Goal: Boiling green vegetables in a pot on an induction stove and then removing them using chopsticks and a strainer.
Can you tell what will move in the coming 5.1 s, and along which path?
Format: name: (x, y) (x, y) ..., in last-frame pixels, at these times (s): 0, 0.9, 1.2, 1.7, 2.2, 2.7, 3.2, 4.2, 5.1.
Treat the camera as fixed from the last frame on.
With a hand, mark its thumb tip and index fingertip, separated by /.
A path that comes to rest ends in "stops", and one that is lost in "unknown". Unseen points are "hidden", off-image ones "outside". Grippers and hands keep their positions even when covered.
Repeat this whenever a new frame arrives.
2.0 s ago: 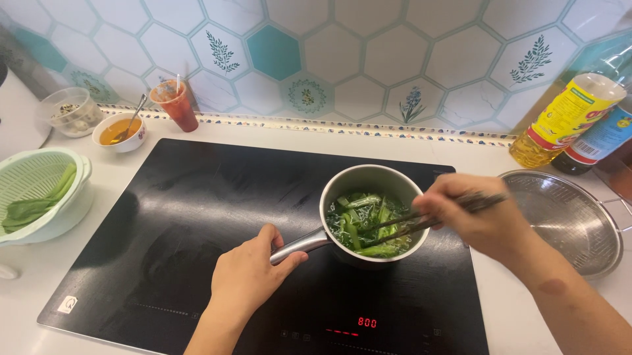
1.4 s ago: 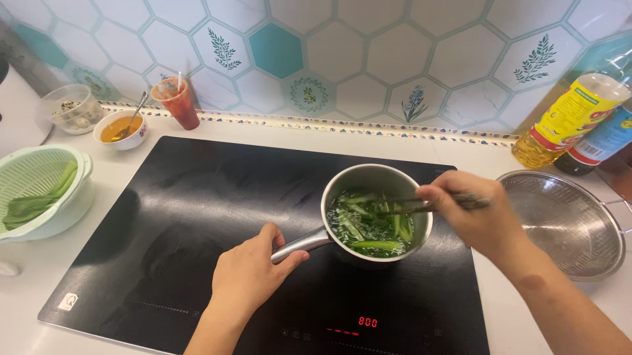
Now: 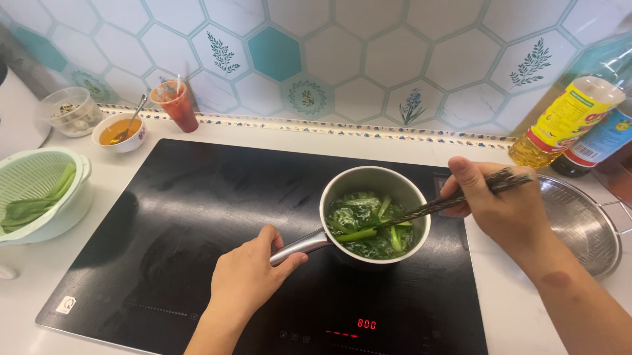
pair of dark chopsticks: (449, 202) (441, 208) (469, 190) (439, 217) (440, 197) (437, 201) (457, 204) (449, 201) (443, 207)
right hand: (457, 163)/(446, 190) (436, 179)/(437, 200) (469, 154)/(463, 179) (432, 201)/(428, 206) (435, 178)/(434, 191) (432, 182)/(426, 185) (455, 171)/(452, 192) (445, 171)/(444, 189) (436, 183)/(434, 194)

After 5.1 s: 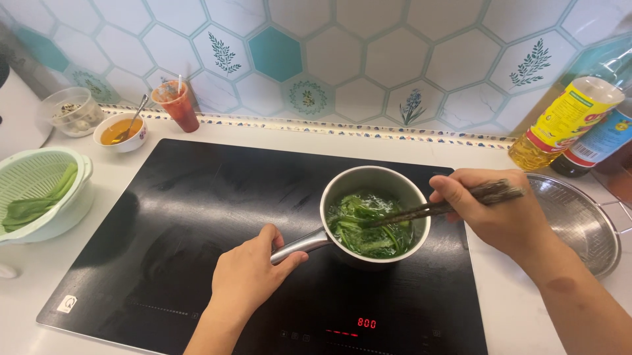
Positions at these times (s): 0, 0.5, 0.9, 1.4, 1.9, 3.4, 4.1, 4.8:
pair of dark chopsticks: (444, 208) (426, 211) (435, 205) (438, 206) (443, 202) (438, 202) (431, 210) (444, 197)
right hand: (438, 185)/(435, 195) (422, 199)/(415, 200) (434, 190)/(423, 191) (438, 184)/(426, 191) (437, 187)/(429, 190) (427, 192)/(423, 190) (426, 196)/(419, 201) (435, 180)/(427, 181)

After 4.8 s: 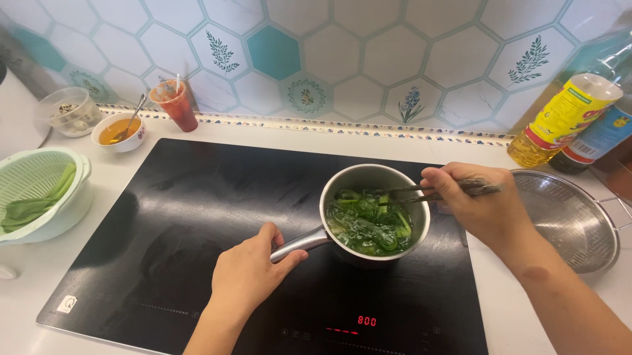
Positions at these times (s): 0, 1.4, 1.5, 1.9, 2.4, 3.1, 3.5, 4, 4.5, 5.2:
pair of dark chopsticks: (441, 192) (458, 195) (451, 204) (443, 209) (423, 210) (414, 212) (412, 213) (431, 212) (434, 205) (456, 188)
right hand: (433, 175)/(424, 177) (458, 176)/(449, 182) (447, 187)/(437, 188) (442, 188)/(432, 192) (422, 188)/(414, 202) (406, 199)/(405, 206) (411, 203)/(405, 205) (420, 194)/(418, 205) (431, 188)/(425, 194) (450, 169)/(440, 178)

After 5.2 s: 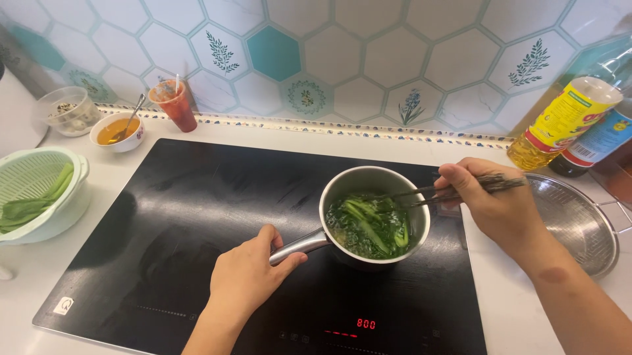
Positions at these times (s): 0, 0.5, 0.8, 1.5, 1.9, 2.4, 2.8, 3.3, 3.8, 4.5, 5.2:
pair of dark chopsticks: (454, 190) (432, 203) (436, 201) (441, 195) (426, 203) (428, 198) (448, 191) (417, 205) (428, 199) (437, 201) (399, 210)
right hand: (448, 171)/(439, 180) (434, 182)/(424, 193) (438, 181)/(429, 187) (428, 182)/(425, 182) (418, 185)/(413, 191) (420, 187)/(419, 187) (444, 160)/(437, 179) (412, 191)/(410, 193) (428, 175)/(419, 181) (437, 178)/(430, 191) (382, 210)/(384, 207)

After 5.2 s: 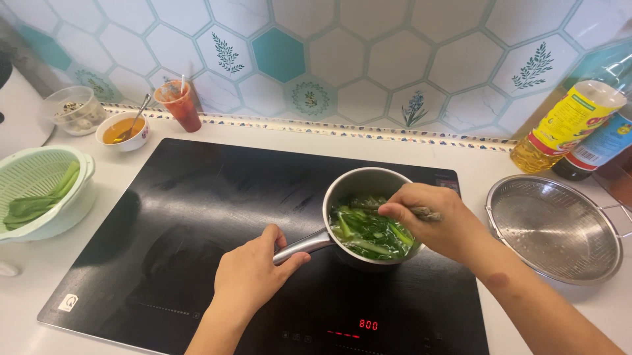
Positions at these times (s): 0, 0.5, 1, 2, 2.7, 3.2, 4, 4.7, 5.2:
pair of dark chopsticks: (403, 212) (408, 221) (419, 212) (416, 215) (445, 204) (462, 195) (434, 216) (423, 198) (462, 189)
left hand: (307, 256)/(277, 251) (306, 256)/(275, 250) (307, 256)/(276, 250) (307, 256)/(277, 251) (306, 256)/(276, 249) (306, 256)/(276, 250) (306, 256)/(276, 250) (306, 259)/(275, 251) (318, 217)/(312, 215)
right hand: (387, 211)/(388, 209) (399, 210)/(393, 214) (412, 194)/(410, 202) (407, 207)/(407, 207) (446, 171)/(438, 194) (461, 165)/(453, 182) (436, 182)/(430, 205) (421, 177)/(419, 188) (505, 147)/(478, 182)

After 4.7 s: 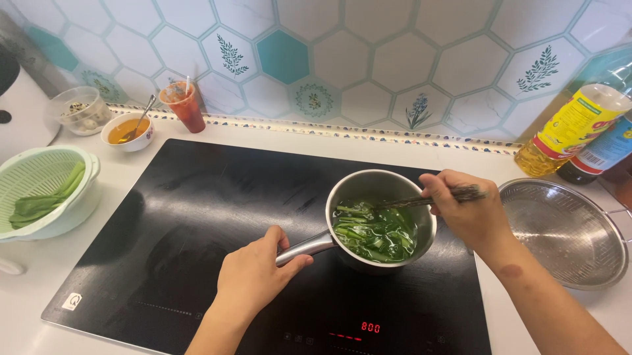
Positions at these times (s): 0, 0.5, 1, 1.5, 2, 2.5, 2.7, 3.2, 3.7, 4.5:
pair of dark chopsticks: (429, 200) (468, 192) (468, 195) (469, 196) (426, 216) (438, 212) (439, 213) (427, 215) (436, 212) (428, 222)
left hand: (310, 260)/(279, 252) (323, 218)/(317, 215) (345, 211)/(343, 211) (351, 211)/(345, 211) (313, 224)/(303, 212) (373, 341)/(356, 330) (371, 354)/(348, 342) (317, 254)/(302, 250) (304, 251)/(283, 247) (305, 252)/(282, 250)
right hand: (427, 179)/(424, 190) (512, 150)/(484, 186) (517, 153)/(483, 188) (514, 152)/(480, 189) (417, 212)/(414, 209) (431, 195)/(427, 201) (432, 196)/(428, 201) (420, 207)/(418, 208) (429, 207)/(424, 208) (424, 212)/(422, 215)

